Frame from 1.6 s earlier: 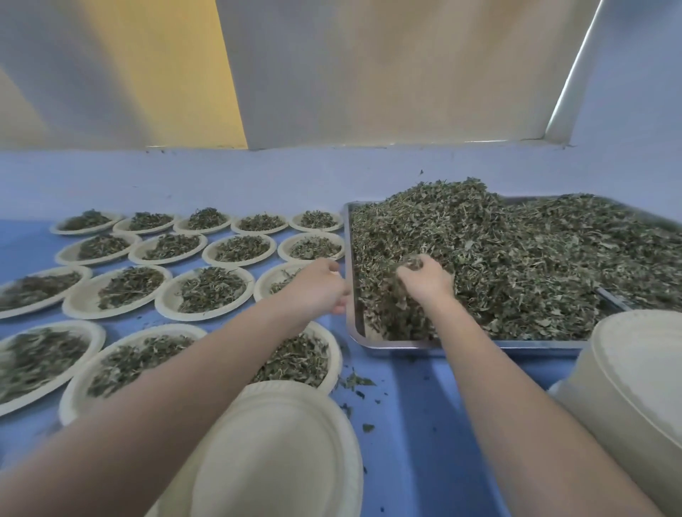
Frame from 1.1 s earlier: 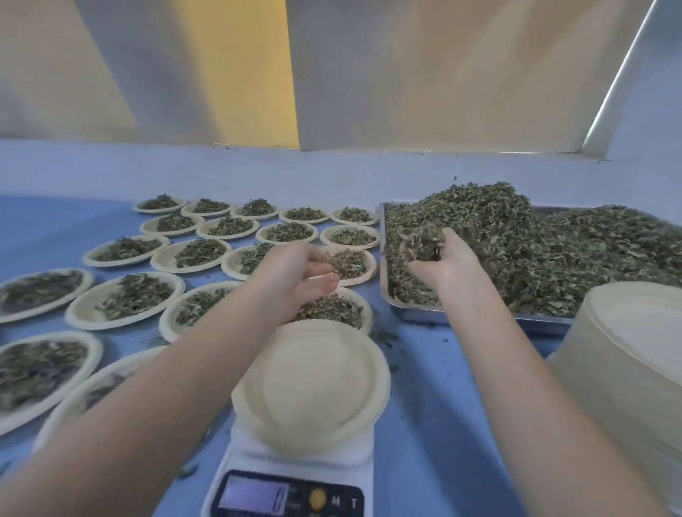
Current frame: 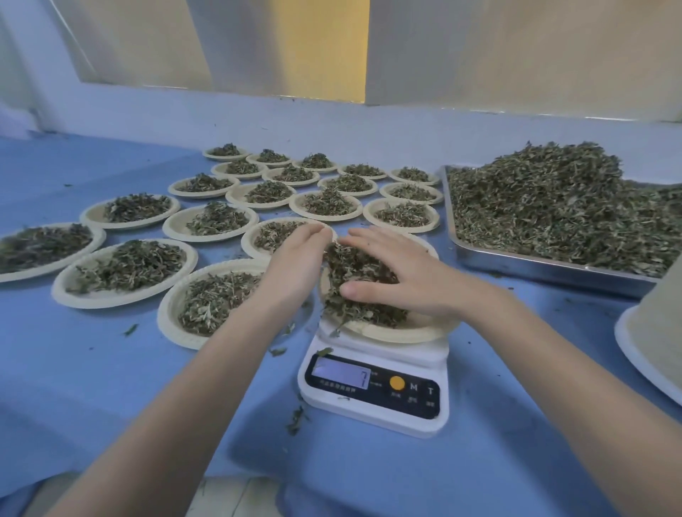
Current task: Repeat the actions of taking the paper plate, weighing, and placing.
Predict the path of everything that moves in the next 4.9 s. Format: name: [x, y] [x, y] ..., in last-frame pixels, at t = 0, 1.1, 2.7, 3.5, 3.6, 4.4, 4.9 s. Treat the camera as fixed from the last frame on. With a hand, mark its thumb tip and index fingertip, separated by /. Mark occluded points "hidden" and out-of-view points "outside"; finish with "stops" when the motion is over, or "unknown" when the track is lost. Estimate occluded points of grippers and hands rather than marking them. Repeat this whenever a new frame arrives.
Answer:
beige paper plate: [386, 293] [315, 215] [181, 153] [187, 162] stops
handful of dried leaves: [362, 286] [307, 210] [178, 149] [187, 158] stops
left hand: [326, 225]/[328, 220] [250, 177]/[252, 161] [146, 158]/[146, 165] [181, 171]/[197, 165] [214, 185]/[235, 176] outside outside
right hand: [344, 288]/[332, 235] [368, 164]/[366, 155] [179, 158]/[180, 160] [199, 174]/[187, 169] [227, 180]/[221, 186] outside outside

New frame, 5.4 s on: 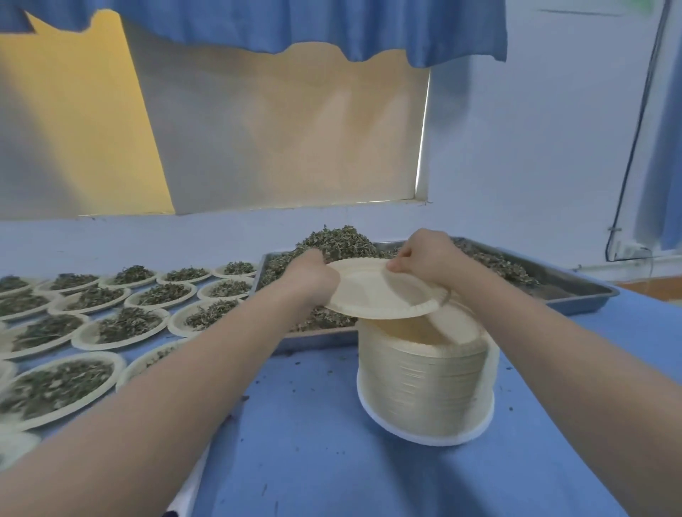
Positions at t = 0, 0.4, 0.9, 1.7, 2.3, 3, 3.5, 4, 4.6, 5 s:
beige paper plate: [379, 288] [198, 362] [175, 415] [182, 429] stops
handful of dried leaves: hidden hidden hidden hidden hidden hidden hidden hidden [286, 319] [249, 285]
left hand: [315, 282]/[324, 270] [113, 362]/[119, 356] [90, 412]/[74, 395] [31, 415]/[52, 434] [21, 430]/[60, 419] [193, 337]/[199, 294] [277, 307]/[274, 297] [264, 306]/[270, 301] [284, 294]/[292, 293] [241, 269]/[253, 266]
right hand: [383, 263]/[395, 265] [219, 327]/[240, 341] [178, 358]/[197, 363] [229, 327]/[221, 330] [216, 331]/[215, 330] [191, 319]/[206, 301] [292, 296]/[294, 287] [275, 306]/[289, 306] [284, 292]/[284, 307] [243, 259]/[241, 274]

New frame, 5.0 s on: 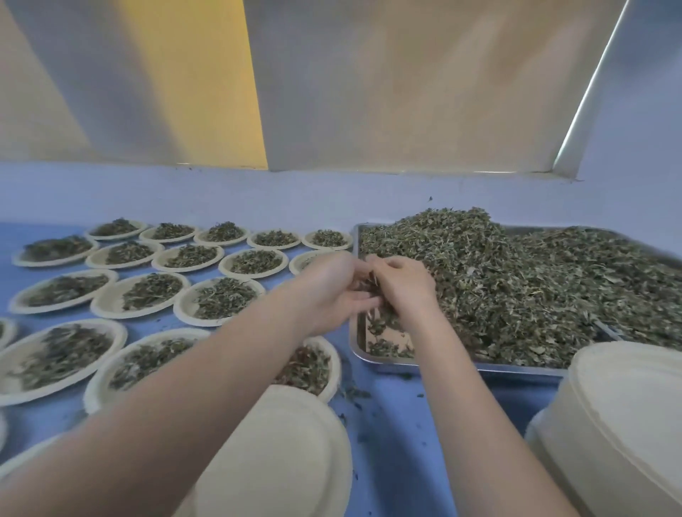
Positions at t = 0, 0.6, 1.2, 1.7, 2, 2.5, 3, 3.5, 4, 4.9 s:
handful of dried leaves: [373, 290] [250, 487] stops
small bunch of dried leaves: hidden hidden hidden hidden hidden hidden hidden [397, 307] [238, 415] hidden
left hand: [374, 275]/[384, 269] [174, 441]/[221, 409] [220, 395]/[236, 363] [233, 358]/[247, 338] [239, 366]/[251, 341] [228, 366]/[241, 343] [208, 359]/[224, 345] [207, 361]/[222, 347] [195, 364]/[207, 354] [198, 371]/[212, 359]
right hand: [368, 253]/[362, 271] [216, 404]/[223, 407] [257, 417]/[248, 356] [375, 324]/[392, 316] [367, 333]/[365, 309] [362, 329]/[370, 324] [358, 327]/[368, 337] [396, 285]/[395, 308] [215, 382]/[233, 411] [252, 351]/[232, 321]

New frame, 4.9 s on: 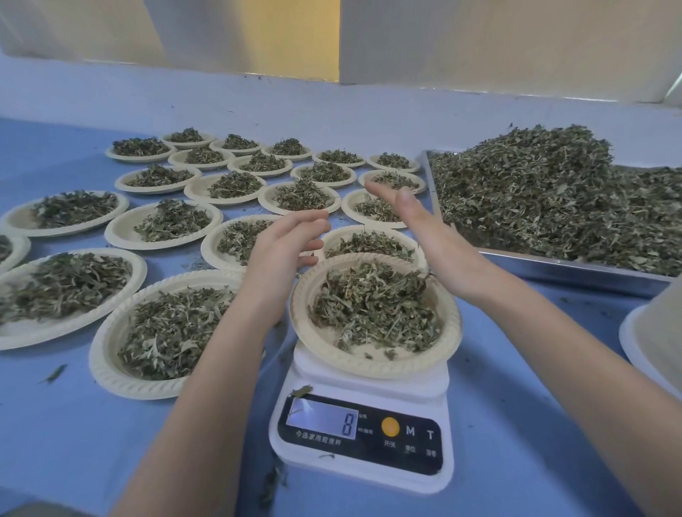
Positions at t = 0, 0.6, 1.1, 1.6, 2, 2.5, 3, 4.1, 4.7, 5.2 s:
beige paper plate: [375, 316] [375, 316] [375, 316] [375, 316] [375, 316] [375, 316] [375, 316] [375, 316] [378, 315] [300, 259]
handful of dried leaves: [373, 311] [373, 311] [373, 311] [373, 311] [373, 311] [373, 311] [373, 311] [373, 311] [379, 311] [299, 256]
pinch of dried leaves: hidden [361, 281] [386, 207] [440, 200] hidden hidden hidden hidden hidden hidden
left hand: [320, 220]/[332, 212] [324, 223]/[333, 213] [322, 223]/[333, 214] [326, 226]/[335, 215] [332, 228]/[341, 218] [327, 228]/[336, 217] [322, 225]/[333, 216] [332, 230]/[341, 221] [338, 253]/[325, 230] [226, 222]/[214, 188]
right hand: [394, 185]/[357, 174] [336, 305]/[329, 271] [372, 220]/[370, 202] [420, 204]/[420, 198] [461, 227]/[478, 242] [375, 253]/[353, 233] [383, 270]/[377, 254] [456, 230]/[472, 255] [436, 254]/[433, 238] [359, 186]/[349, 192]

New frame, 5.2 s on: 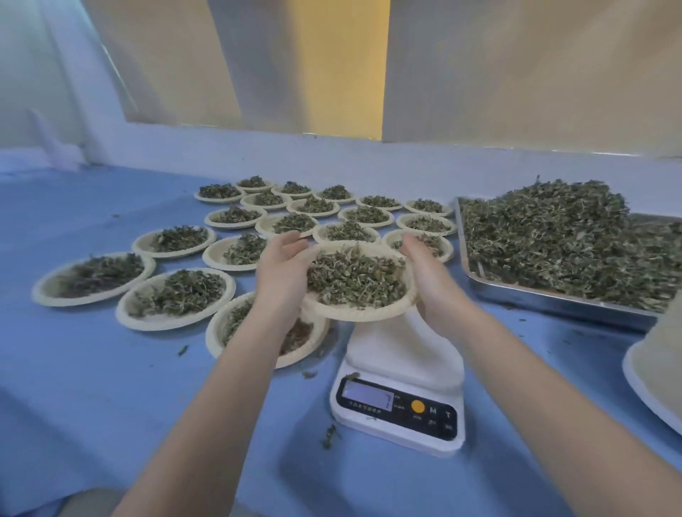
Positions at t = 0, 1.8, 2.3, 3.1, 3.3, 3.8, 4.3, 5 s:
beige paper plate: [357, 280] [182, 208] [189, 211] stops
beige paper plate: hidden hidden hidden outside outside outside [435, 298] [404, 332]
handful of dried leaves: [356, 278] [181, 206] [189, 208] stops
left hand: [305, 253]/[297, 229] [152, 176]/[155, 180] [310, 206]/[319, 213] outside outside [627, 215]/[643, 218] [390, 266]/[397, 256] [367, 286]/[364, 278]
right hand: [400, 231]/[391, 235] [169, 191]/[165, 185] [315, 220]/[305, 227] outside outside outside/[681, 217] [447, 266]/[440, 264] [459, 253]/[447, 269]

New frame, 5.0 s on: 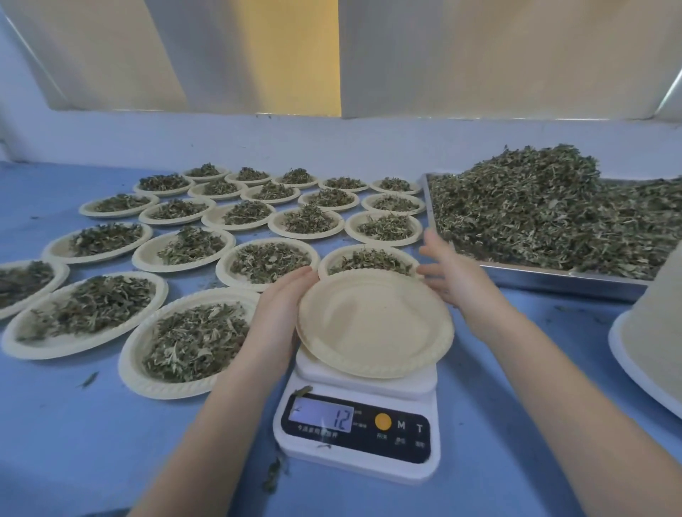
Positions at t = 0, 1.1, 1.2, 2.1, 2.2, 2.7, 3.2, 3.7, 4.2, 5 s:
handful of dried leaves: hidden hidden hidden hidden hidden hidden [461, 230] [470, 189] [358, 308] [369, 313]
left hand: [320, 276]/[318, 267] [382, 227]/[393, 210] [397, 222]/[407, 209] [436, 227]/[447, 220] [431, 228]/[443, 218] [425, 229]/[435, 219] [417, 222]/[423, 211] [418, 197]/[413, 210] [316, 223]/[321, 234] [311, 247]/[318, 242]
right hand: [424, 229]/[413, 249] [459, 226]/[449, 222] [471, 215]/[472, 212] [445, 232]/[464, 224] [437, 256]/[440, 239] [442, 247]/[456, 265] [453, 219]/[466, 216] [486, 163]/[476, 175] [322, 276]/[326, 275] [384, 229]/[345, 218]

